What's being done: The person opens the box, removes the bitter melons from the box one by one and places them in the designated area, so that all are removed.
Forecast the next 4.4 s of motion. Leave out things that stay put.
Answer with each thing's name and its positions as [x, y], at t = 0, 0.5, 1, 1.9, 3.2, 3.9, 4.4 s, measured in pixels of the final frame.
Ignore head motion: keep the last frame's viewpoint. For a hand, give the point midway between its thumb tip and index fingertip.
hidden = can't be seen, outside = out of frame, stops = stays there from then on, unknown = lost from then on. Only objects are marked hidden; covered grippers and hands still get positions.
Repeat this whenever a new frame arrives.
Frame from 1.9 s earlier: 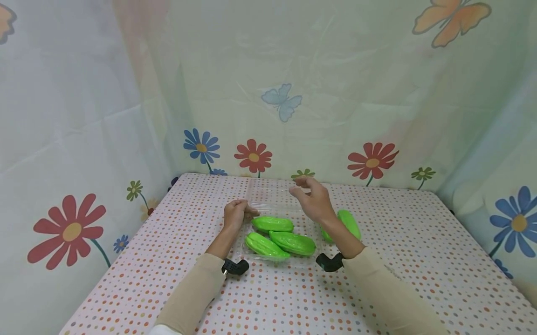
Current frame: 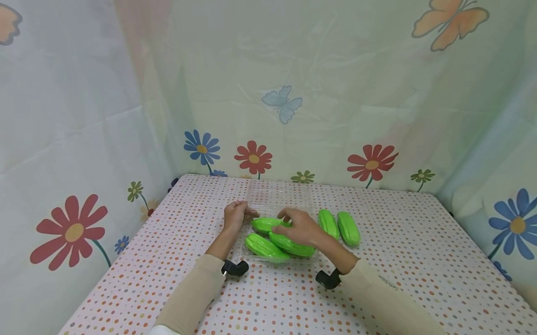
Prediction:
green bitter melon: [292, 245] [292, 245] [292, 245] [289, 245] [288, 241] [286, 236] [285, 231]
right hand: [287, 224] [289, 232] [292, 236] [292, 241] [289, 237] [285, 226] [287, 222]

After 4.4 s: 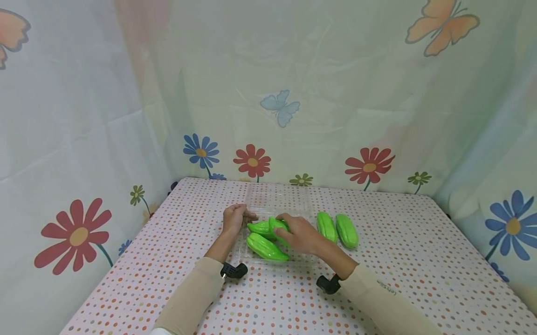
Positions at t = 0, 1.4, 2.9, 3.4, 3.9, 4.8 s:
green bitter melon: [284, 233] [302, 217] [326, 207] [335, 206] [345, 206] [357, 209]
right hand: [286, 224] [307, 208] [336, 196] [344, 194] [357, 196] [368, 198]

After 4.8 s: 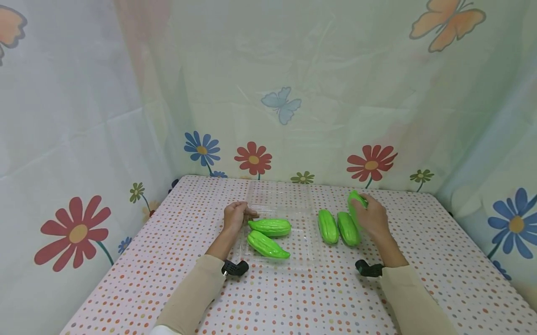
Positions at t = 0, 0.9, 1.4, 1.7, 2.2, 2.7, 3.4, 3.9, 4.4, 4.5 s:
green bitter melon: [359, 207] [363, 221] [364, 225] stops
right hand: [370, 196] [375, 207] [375, 211] [373, 215] [375, 212] [374, 207] [364, 194] [346, 186] [319, 183] [314, 184]

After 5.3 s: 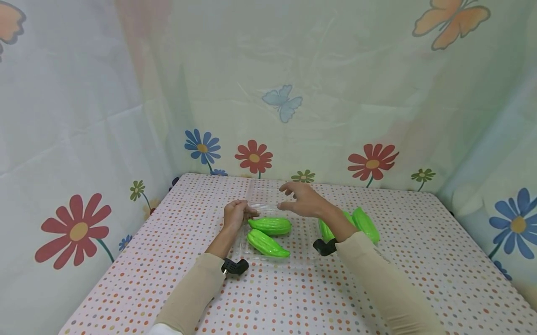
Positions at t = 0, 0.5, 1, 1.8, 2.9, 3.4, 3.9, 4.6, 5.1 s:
green bitter melon: [272, 225] [272, 225] [272, 225] [271, 228] [272, 229] [271, 227] [271, 223] [269, 215] [269, 211]
right hand: [290, 199] [282, 211] [277, 218] [278, 224] [281, 228] [279, 226] [276, 223] [269, 217] [271, 213]

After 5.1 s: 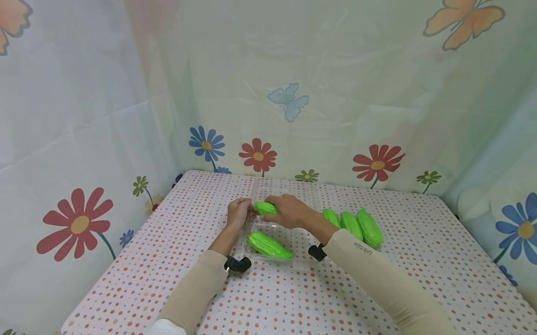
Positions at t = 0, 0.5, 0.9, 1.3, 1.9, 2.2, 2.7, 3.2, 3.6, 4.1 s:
green bitter melon: [273, 210] [277, 203] [285, 199] [297, 197] [320, 196] [336, 197] [350, 198] [370, 202] [383, 205] [394, 209]
right hand: [275, 212] [280, 205] [288, 200] [300, 196] [322, 193] [339, 194] [353, 194] [375, 198] [387, 202] [399, 206]

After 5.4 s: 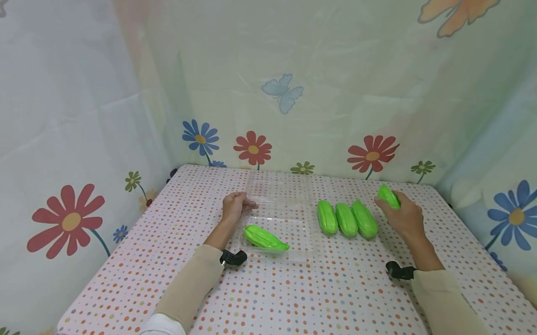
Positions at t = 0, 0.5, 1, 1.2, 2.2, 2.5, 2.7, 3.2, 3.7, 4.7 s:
green bitter melon: [391, 202] [390, 204] [384, 210] [383, 210] [380, 216] stops
right hand: [397, 196] [398, 199] [399, 199] [397, 200] [392, 206] [393, 206] [393, 204] [389, 197] [378, 193] [330, 186]

